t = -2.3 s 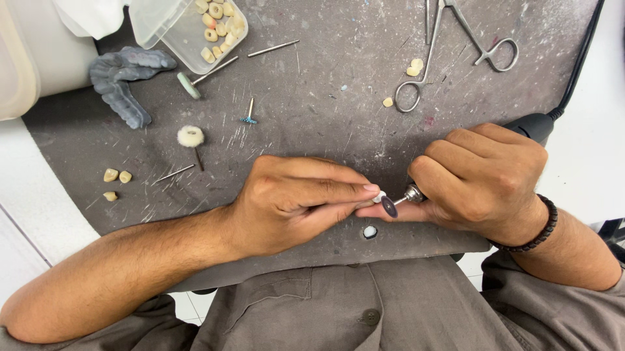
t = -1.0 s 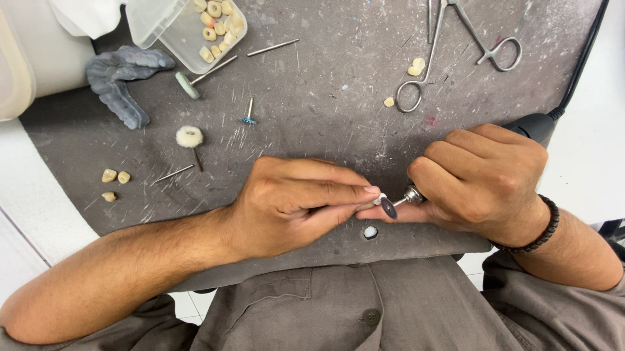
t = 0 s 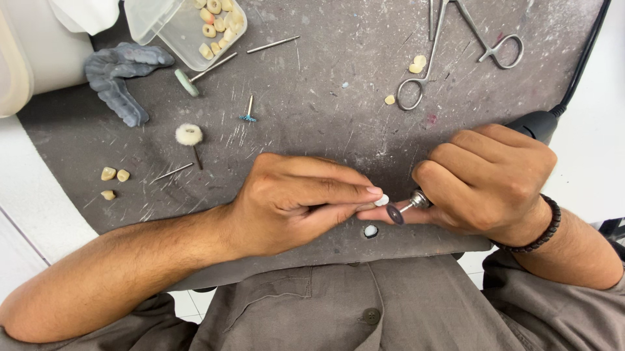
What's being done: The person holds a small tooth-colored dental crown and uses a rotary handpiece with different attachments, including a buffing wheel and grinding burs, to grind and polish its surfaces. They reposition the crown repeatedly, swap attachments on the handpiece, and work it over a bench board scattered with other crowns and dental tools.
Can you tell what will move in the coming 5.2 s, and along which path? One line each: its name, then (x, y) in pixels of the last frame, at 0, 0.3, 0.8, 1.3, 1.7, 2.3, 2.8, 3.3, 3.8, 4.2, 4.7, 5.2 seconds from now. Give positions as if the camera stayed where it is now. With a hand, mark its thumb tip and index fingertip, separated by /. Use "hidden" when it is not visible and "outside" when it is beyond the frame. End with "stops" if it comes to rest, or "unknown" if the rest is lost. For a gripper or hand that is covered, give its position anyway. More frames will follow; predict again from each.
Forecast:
small white dental crown: (382, 200) (385, 209) (382, 206) (382, 204) (385, 205) (376, 194) (377, 194) (376, 191) (341, 129) stops
black rotary handpiece: (518, 134) (521, 135) (521, 136) (521, 136) (523, 133) (495, 134) (495, 133) (495, 131) (440, 140) (496, 91) outside hidden
dark grinding disc bur: (395, 214) (399, 226) (394, 221) (391, 219) (407, 234) (422, 273) (420, 270) (416, 264) (402, 152) (469, 84) hidden hidden
left hand: (359, 208)/(375, 195) (359, 215)/(376, 200) (358, 215)/(373, 200) (362, 215)/(373, 200) (359, 211)/(373, 198) (359, 197)/(371, 184) (360, 194)/(370, 185) (359, 193)/(370, 180) (326, 128)/(337, 114) (428, 163)/(447, 102) outside outside
right hand: (373, 205)/(454, 186) (382, 208)/(442, 182) (371, 211)/(455, 190) (368, 215)/(459, 195) (382, 205)/(447, 186) (388, 206)/(385, 189) (392, 198)/(384, 187) (384, 196)/(382, 183) (409, 121)/(418, 102) (466, 76)/(572, 61) outside outside

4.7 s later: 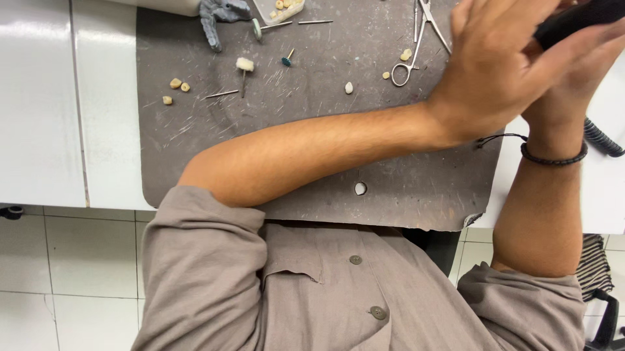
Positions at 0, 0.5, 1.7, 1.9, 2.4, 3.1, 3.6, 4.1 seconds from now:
black rotary handpiece: (576, 21) hidden (477, 29) (418, 74) (401, 87) (406, 44) (386, 57) (403, 44)
left hand: (596, 33)/(576, 12) outside/(609, 28) unknown
right hand: (549, 25)/outside (538, 31)/(536, 51) (473, 61)/(498, 81) (418, 98)/(454, 99) (395, 110)/(438, 108) (420, 64)/(402, 102) (440, 52)/(421, 55) (375, 89)/(386, 84)

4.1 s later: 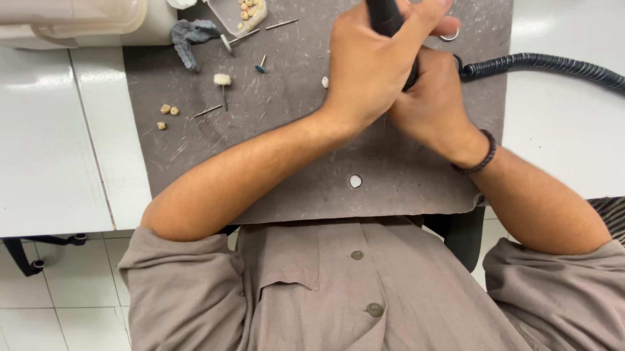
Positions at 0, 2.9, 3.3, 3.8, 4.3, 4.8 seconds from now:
black rotary handpiece: (389, 24) (498, 109) (484, 84) (470, 94) (472, 94) (474, 98)
left hand: outside/(428, 36) (526, 138)/(502, 149) (508, 106)/(486, 121) (490, 116)/(462, 128) (490, 117)/(459, 129) (492, 121)/(465, 129)
right hand: (371, 76)/(382, 69) outside outside/(543, 11) (583, 22)/(554, 35) (575, 32)/(550, 41) (576, 30)/(553, 38)

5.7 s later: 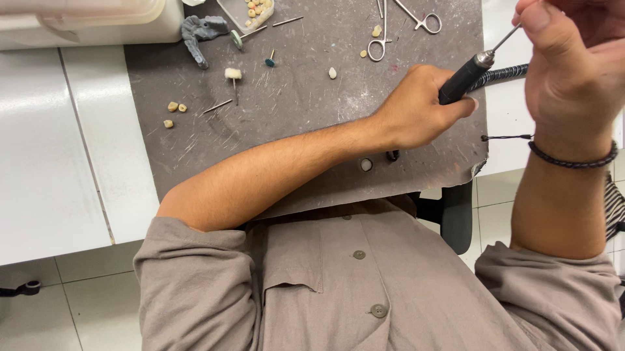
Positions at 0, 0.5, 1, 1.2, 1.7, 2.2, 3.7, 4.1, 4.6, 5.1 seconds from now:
small white dental crown: (332, 73) (332, 73) (332, 73) (332, 73) (332, 73) hidden (332, 100) (349, 139) (352, 151) (352, 148)
black rotary handpiece: (456, 88) (466, 79) (499, 17) (509, 17) (504, 8) (544, 48) hidden (485, 124) (484, 139) (475, 125)
pale blue tapered grinding bur: (508, 36) (509, 33) hidden hidden hidden hidden hidden (381, 101) (372, 136) (359, 134)
left hand: (471, 105)/(443, 115) (486, 95)/(456, 114) (537, 45)/(525, 32) (530, 52)/(551, 4) (565, 46)/outside (351, 79)/(352, 46) (333, 104)/(340, 86) (351, 141)/(345, 121) (355, 149)/(342, 137) (350, 147)/(340, 141)
right hand: (529, 29)/(533, 27) (523, 32)/(537, 20) (494, 89)/(467, 39) (511, 79)/(492, 18) (458, 27)/(475, 27) (508, 61)/(523, 32) (604, 79)/(572, 93) (430, 142)/(421, 109) (391, 155)/(395, 128) (376, 146)/(380, 124)

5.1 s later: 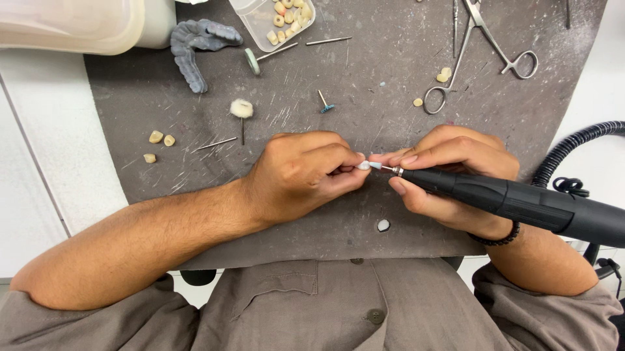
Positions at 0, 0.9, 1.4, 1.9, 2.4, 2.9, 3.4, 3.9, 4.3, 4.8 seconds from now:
black rotary handpiece: (513, 202) (509, 210) (508, 209) (507, 210) (506, 211) (508, 213) stops
pale blue tapered grinding bur: (378, 166) (373, 171) (372, 171) (373, 173) (374, 174) (376, 175) (374, 175) (375, 176) stops
left hand: (363, 172)/(353, 165) (361, 174)/(349, 169) (360, 176)/(349, 171) (361, 178)/(351, 172) (361, 180)/(351, 171) (361, 182)/(351, 172) stops
right hand: (393, 181)/(406, 163) (388, 184)/(400, 167) (387, 186)/(400, 169) (387, 188)/(400, 170) (388, 188)/(400, 171) (388, 190)/(403, 171) (389, 191)/(402, 173) (389, 192)/(403, 174) (386, 195)/(400, 175) (391, 197)/(405, 177)

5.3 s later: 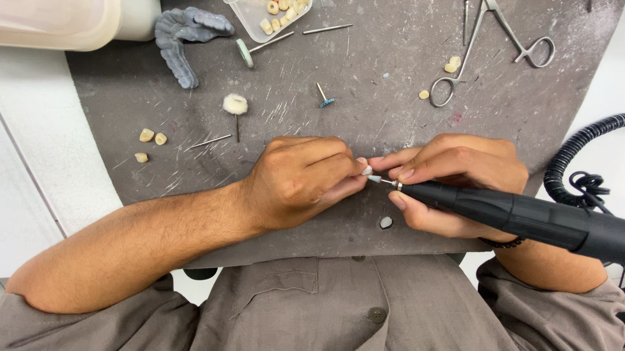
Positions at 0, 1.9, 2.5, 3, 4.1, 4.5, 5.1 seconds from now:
small white dental crown: (367, 170) hidden hidden (377, 95) stops
black rotary handpiece: (516, 214) outside outside outside (448, 1) outside (396, 6)
pale blue tapered grinding bur: (378, 179) hidden hidden hidden hidden hidden (320, 47)
left hand: (363, 183)/(357, 169) outside outside outside outside (356, 32)/outside (310, 58)/(307, 47)
right hand: (394, 194)/(409, 174) outside outside outside outside/(418, 35) (397, 31)/(438, 18) (398, 48)/(462, 16)

